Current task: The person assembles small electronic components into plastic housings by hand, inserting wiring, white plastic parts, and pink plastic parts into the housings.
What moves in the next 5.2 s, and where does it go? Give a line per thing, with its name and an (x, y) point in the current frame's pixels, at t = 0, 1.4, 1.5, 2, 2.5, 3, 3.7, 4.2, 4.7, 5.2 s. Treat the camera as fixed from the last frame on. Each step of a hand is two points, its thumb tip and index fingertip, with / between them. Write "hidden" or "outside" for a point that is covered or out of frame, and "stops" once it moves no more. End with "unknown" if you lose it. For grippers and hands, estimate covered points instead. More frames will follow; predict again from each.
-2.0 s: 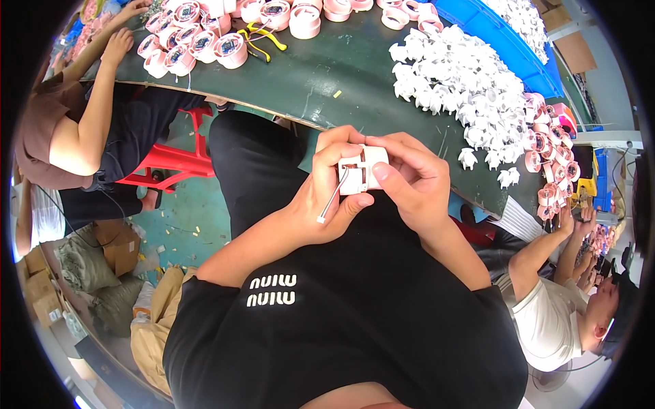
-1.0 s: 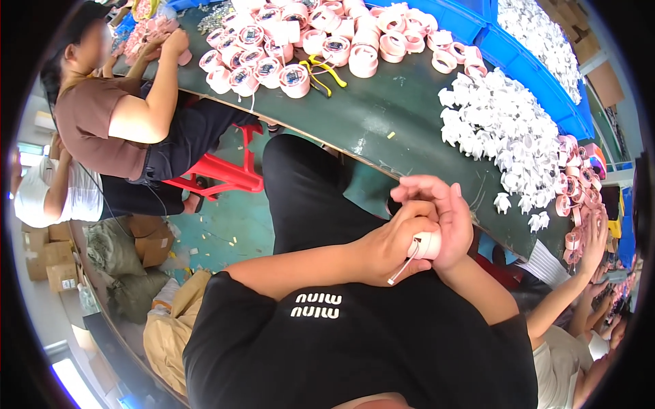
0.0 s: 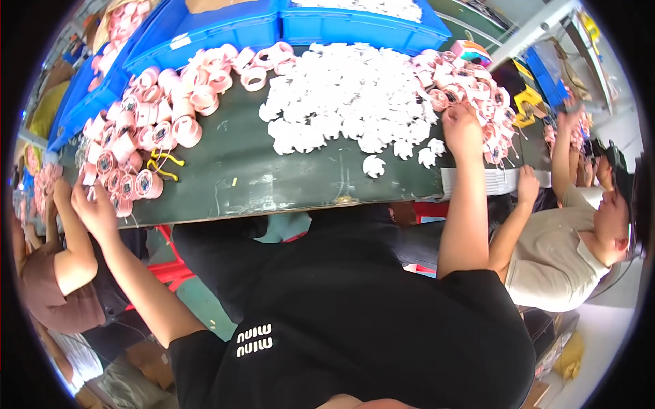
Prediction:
pink motor housing with wire: hidden (293, 226) (291, 226) (286, 225) (289, 229) (304, 279) (185, 255) (197, 239) (264, 235) (281, 244)
white plastic fan blade: (374, 166) (307, 209) (304, 209) (303, 205) (308, 215) (320, 279) (190, 241) (201, 224) (272, 225) hidden
pink plastic ring cover: hidden hidden hidden hidden hidden hidden hidden (215, 89) (285, 223) (297, 227)
left hand: (94, 184)/(83, 176) (316, 234)/(287, 202) (314, 234)/(284, 203) (310, 234)/(280, 202) (314, 238)/(285, 206) (325, 304)/(318, 257) (195, 263)/(182, 226) (210, 239)/(190, 216) (287, 242)/(256, 209) (303, 251)/(275, 214)
right hand: (446, 115)/(453, 111) (312, 204)/(300, 188) (314, 204)/(299, 188) (319, 204)/(305, 193) (320, 212)/(309, 189) (331, 290)/(275, 240) (189, 195)/(190, 179) (210, 96)/(206, 85) (274, 211)/(260, 192) (286, 223)/(284, 210)

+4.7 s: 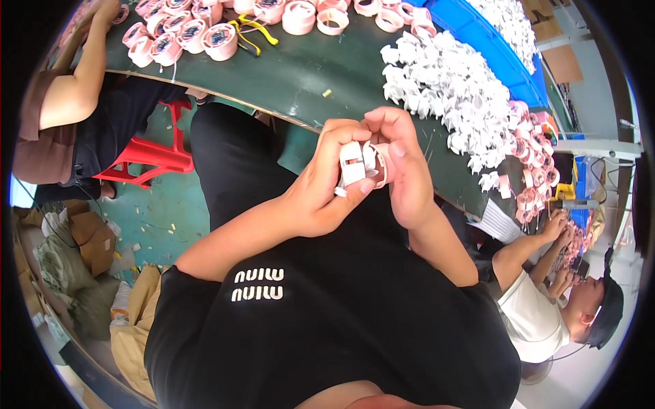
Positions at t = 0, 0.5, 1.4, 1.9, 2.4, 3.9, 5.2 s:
pink motor housing with wire: (352, 164) (366, 182) (365, 187) (378, 201) (377, 199) (379, 201) hidden
pink plastic ring cover: (382, 165) (388, 176) (385, 178) (397, 202) (394, 200) (400, 200) hidden
left hand: (369, 184)/(367, 133) (379, 201)/(387, 150) (381, 209)/(382, 152) (388, 225)/(398, 183) (385, 228)/(400, 171) (389, 222)/(406, 168) (160, 27)/(147, 6)
right hand: (386, 147)/(369, 121) (384, 165)/(383, 152) (375, 166)/(379, 162) (431, 133)/(365, 121) (394, 137)/(352, 150) (400, 161)/(378, 117) (506, 184)/(519, 177)

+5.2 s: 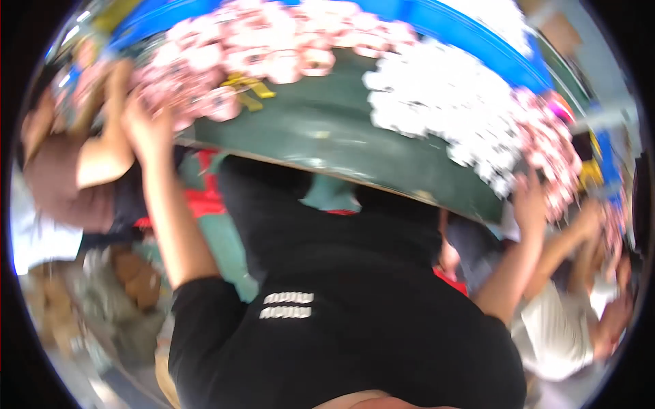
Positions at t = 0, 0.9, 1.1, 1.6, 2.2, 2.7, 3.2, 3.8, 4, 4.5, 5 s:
pink motor housing with wire: hidden (350, 207) (332, 183) (354, 185) (370, 192) (365, 205) (303, 203) (263, 132) (281, 120) (353, 190) (368, 198)
white plastic fan blade: hidden hidden hidden (457, 160) (390, 177) (386, 196) (315, 191) (273, 118) (294, 107) (372, 192) (386, 191)
pink plastic ring cover: hidden hidden hidden hidden hidden hidden hidden (360, 43) (359, 41) (389, 181) (406, 201)
left hand: (162, 100)/(144, 84) (363, 228)/(355, 171) (336, 200)/(331, 163) (362, 208)/(369, 159) (390, 214)/(379, 168) (386, 227)/(376, 176) (332, 225)/(306, 164) (278, 130)/(275, 109) (306, 117)/(293, 96) (386, 213)/(378, 171) (390, 223)/(378, 168)
right hand: (520, 177)/(533, 166) (373, 160)/(339, 196) (383, 176)/(377, 202) (451, 166)/(457, 147) (392, 187)/(383, 163) (392, 221)/(387, 183) (333, 220)/(314, 192) (366, 54)/(366, 43) (368, 53)/(365, 46) (390, 178)/(388, 145) (400, 209)/(402, 176)

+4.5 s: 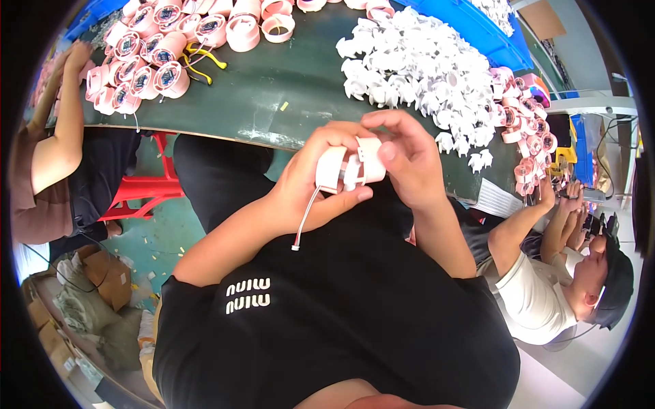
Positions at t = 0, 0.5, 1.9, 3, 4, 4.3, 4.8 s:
pink motor housing with wire: (330, 169) (347, 178) (351, 194) (187, 106) hidden hidden hidden
white plastic fan blade: (352, 172) (367, 171) hidden hidden hidden hidden hidden
pink plastic ring cover: (372, 160) (391, 182) (377, 189) (209, 101) hidden hidden hidden
pink motor housing with wire: hidden hidden hidden hidden (353, 157) (285, 150) (328, 152)
left hand: (367, 195)/(361, 148) (371, 206)/(360, 144) (370, 219)/(370, 166) (219, 114)/(194, 64) (352, 201)/(360, 125) (269, 141)/(287, 116) (320, 141)/(341, 126)
right hand: (373, 156)/(371, 119) (384, 191)/(387, 154) (367, 201)/(368, 160) (484, 128)/(497, 118) (374, 137)/(355, 141) (401, 133)/(405, 131) (411, 170)/(415, 150)

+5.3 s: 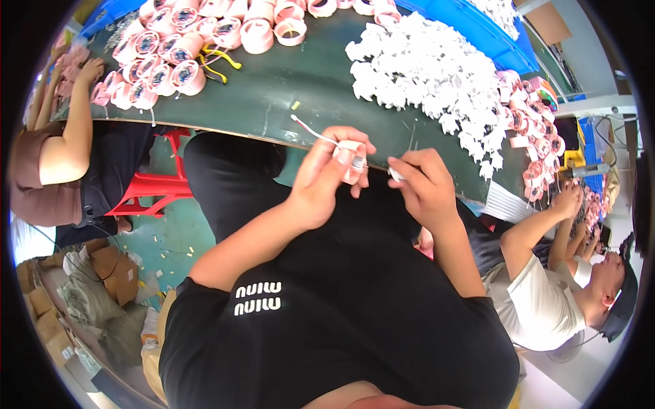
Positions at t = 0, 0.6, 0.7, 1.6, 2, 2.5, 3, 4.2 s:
pink motor housing with wire: (351, 162) (368, 177) (373, 178) (367, 185) (278, 137) (265, 131) (303, 138) (333, 180)
white plastic fan blade: (396, 173) (395, 172) (392, 177) (378, 186) (296, 129) (281, 124) (322, 133) hidden
pink plastic ring cover: hidden hidden hidden hidden hidden (325, 43) (355, 133) (359, 177)
left hand: (345, 149)/(362, 138) (383, 195)/(383, 149) (385, 194)/(387, 148) (379, 211)/(378, 157) (302, 145)/(287, 109) (285, 136)/(271, 104) (319, 143)/(312, 112) (351, 196)/(345, 148)
right hand: (395, 178)/(397, 158) (413, 144)/(391, 114) (410, 149)/(385, 111) (406, 214)/(378, 109) (312, 59)/(283, 62) (328, 54)/(334, 31) (365, 144)/(352, 112) (393, 164)/(361, 127)

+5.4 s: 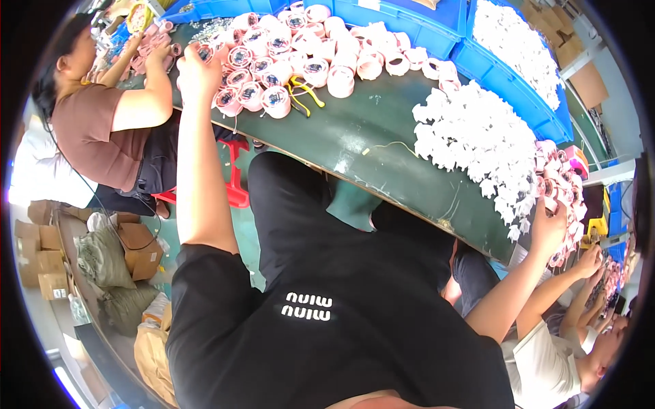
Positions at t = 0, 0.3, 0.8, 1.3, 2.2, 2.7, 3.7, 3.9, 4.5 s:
pink motor housing with wire: (205, 51) (226, 21) hidden hidden hidden hidden hidden hidden hidden
pink plastic ring cover: (249, 33) (234, 19) hidden hidden hidden hidden hidden hidden hidden
pink motor housing with wire: (550, 190) (543, 189) (427, 199) (391, 198) (415, 221) (411, 227) (417, 231) stops
white plastic fan blade: hidden hidden hidden (480, 171) (429, 228) (423, 226) (432, 236) stops
left hand: (216, 53)/(193, 44) (221, 26)/(209, 17) (381, 184)/(400, 156) (384, 193)/(402, 174) (422, 239)/(427, 189) (419, 235)/(424, 209) (421, 249)/(435, 210) (423, 247)/(433, 209) (428, 251)/(433, 208)
right hand: (544, 199)/(557, 202) (534, 187)/(548, 182) (422, 227)/(448, 175) (473, 175)/(481, 158) (443, 212)/(426, 217) (429, 212)/(420, 210) (440, 195)/(422, 159) (442, 194)/(420, 160) (449, 202)/(430, 160)

